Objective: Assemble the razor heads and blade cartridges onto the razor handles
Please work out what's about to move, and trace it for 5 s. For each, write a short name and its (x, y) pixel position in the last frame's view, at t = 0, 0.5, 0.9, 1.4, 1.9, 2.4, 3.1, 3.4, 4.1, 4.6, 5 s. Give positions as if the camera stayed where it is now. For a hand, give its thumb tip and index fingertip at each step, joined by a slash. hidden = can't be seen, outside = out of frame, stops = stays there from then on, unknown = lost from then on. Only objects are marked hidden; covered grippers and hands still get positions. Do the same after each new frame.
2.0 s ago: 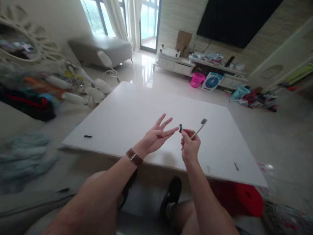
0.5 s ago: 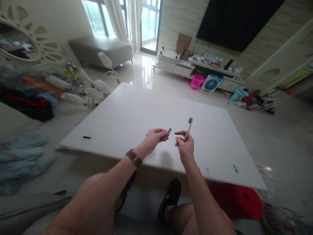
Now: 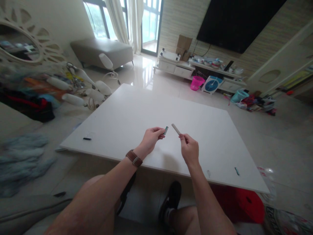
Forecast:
beige toothbrush with dark bristles: (179, 133) (177, 135) (178, 135) (170, 142) (170, 140) (172, 139) (175, 135) (176, 135) (181, 135) (174, 140) (172, 141)
right hand: (181, 135)/(178, 140) (179, 137)/(178, 142) (179, 136)/(177, 141) (175, 141)/(174, 148) (174, 140)/(173, 147) (178, 137)/(176, 144) (179, 136)/(176, 141) (178, 137)/(177, 143) (184, 136)/(181, 143) (178, 141)/(177, 149) (177, 141)/(176, 148)

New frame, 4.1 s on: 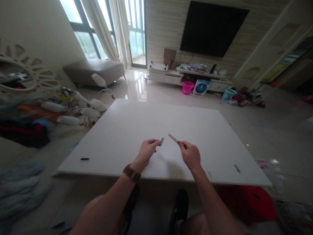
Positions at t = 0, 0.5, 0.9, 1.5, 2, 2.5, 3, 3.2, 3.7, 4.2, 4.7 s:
beige toothbrush with dark bristles: (177, 141) (170, 147) (169, 148) (170, 150) (175, 146) (179, 142) (177, 143) (172, 147) (174, 145) (180, 142) (170, 150)
right hand: (179, 142)/(178, 149) (174, 147)/(174, 155) (173, 148)/(173, 155) (174, 150)/(175, 157) (177, 147)/(175, 152) (180, 143)/(179, 150) (178, 144)/(178, 150) (176, 146)/(176, 153) (177, 145)/(177, 152) (181, 144)/(180, 150) (173, 152)/(174, 159)

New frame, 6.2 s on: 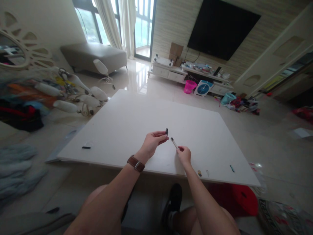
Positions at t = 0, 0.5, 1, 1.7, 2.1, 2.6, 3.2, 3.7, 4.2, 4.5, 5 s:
beige toothbrush with dark bristles: (177, 146) (178, 140) (191, 138) (179, 140) (173, 140) (170, 142) (174, 139) (169, 142) (168, 141) (167, 142) (176, 145)
razor blade cartridge with green strip: (167, 132) (167, 135) (174, 142) (171, 138) (166, 134) (165, 135) (168, 137) (165, 136) (163, 134) (162, 133) (162, 131)
left hand: (167, 136)/(166, 134) (167, 137)/(167, 134) (174, 142)/(172, 138) (173, 138)/(171, 139) (167, 134)/(166, 135) (166, 136)/(166, 137) (168, 138)/(169, 139) (166, 136)/(166, 137) (164, 135)/(164, 135) (163, 134)/(163, 134) (162, 131)/(161, 131)
right hand: (178, 150)/(178, 147) (180, 143)/(179, 142) (176, 140)/(175, 141) unknown

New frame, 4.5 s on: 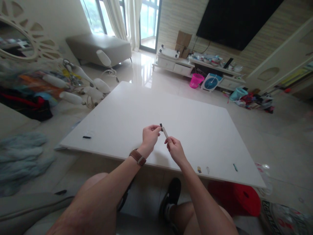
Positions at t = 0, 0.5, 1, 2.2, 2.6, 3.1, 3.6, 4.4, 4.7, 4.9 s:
beige toothbrush with dark bristles: (166, 136) (176, 140) (182, 143) hidden hidden hidden hidden hidden hidden hidden
razor blade cartridge with green strip: (161, 127) (161, 124) (159, 122) (176, 137) (173, 136) (173, 134) (172, 135) (173, 134) (176, 134) (176, 134)
left hand: (162, 127)/(162, 128) (161, 124)/(160, 124) (159, 123)/(158, 123) (178, 137)/(177, 137) (177, 137)/(176, 137) (177, 134)/(175, 137) (173, 135)/(171, 135) (171, 135)/(170, 136) (174, 135)/(173, 137) (175, 137)/(174, 139)
right hand: (167, 137)/(166, 144) (178, 141)/(175, 142) (183, 145)/(182, 145) (177, 137)/(176, 136) (175, 138)/(173, 137) (174, 136)/(172, 136) (173, 138)/(172, 137) (175, 135)/(178, 132) (177, 133)/(181, 132) (178, 133)/(181, 132)

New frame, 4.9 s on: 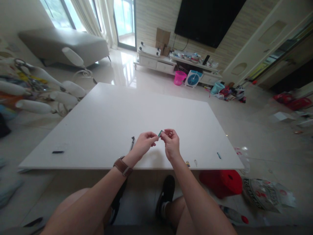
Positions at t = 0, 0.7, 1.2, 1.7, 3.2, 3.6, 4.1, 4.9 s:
razor blade cartridge with green strip: (160, 134) (158, 132) (162, 133) (195, 125) (227, 153) (223, 155) stops
left hand: (160, 137)/(159, 139) (156, 137)/(155, 141) (160, 140)/(158, 142) (156, 138)/(156, 134) (159, 141)/(159, 139) (160, 143)/(162, 141) (155, 141)/(157, 144) (100, 132)/(105, 114)
right hand: (162, 132)/(165, 131) (156, 134)/(159, 133) (160, 135)/(162, 133) (192, 129)/(192, 126) (227, 155)/(226, 154) (223, 157)/(223, 157) (187, 148)/(186, 146) (60, 158)/(59, 147)

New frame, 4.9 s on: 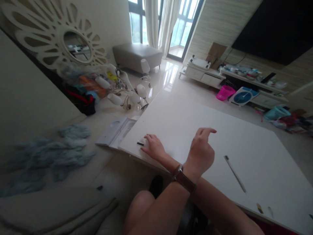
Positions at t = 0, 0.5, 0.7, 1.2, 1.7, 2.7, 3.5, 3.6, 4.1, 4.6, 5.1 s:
black razor cartridge with clear cover: (140, 144) (173, 142) (206, 146) (219, 148) (213, 150) (210, 151) (213, 151) (213, 151) (213, 153) (210, 151) (216, 149)
left hand: (204, 146)/(220, 133) (191, 132)/(192, 125) (200, 133)/(201, 136) (224, 143)/(219, 143) (217, 144)/(211, 144) (213, 145)/(210, 146) (215, 149)/(214, 150) (216, 150)/(214, 151) (216, 152)/(215, 152) (209, 145)/(206, 146) (211, 149)/(208, 143)
right hand: (142, 149)/(143, 140) (177, 146)/(177, 141) (208, 152)/(211, 147) (219, 150)/(216, 145) (214, 150)/(213, 149) (209, 152)/(210, 150) (208, 152)/(211, 153) (207, 153)/(211, 154) (208, 154)/(212, 157) (212, 153)/(214, 154) (215, 151)/(217, 154)

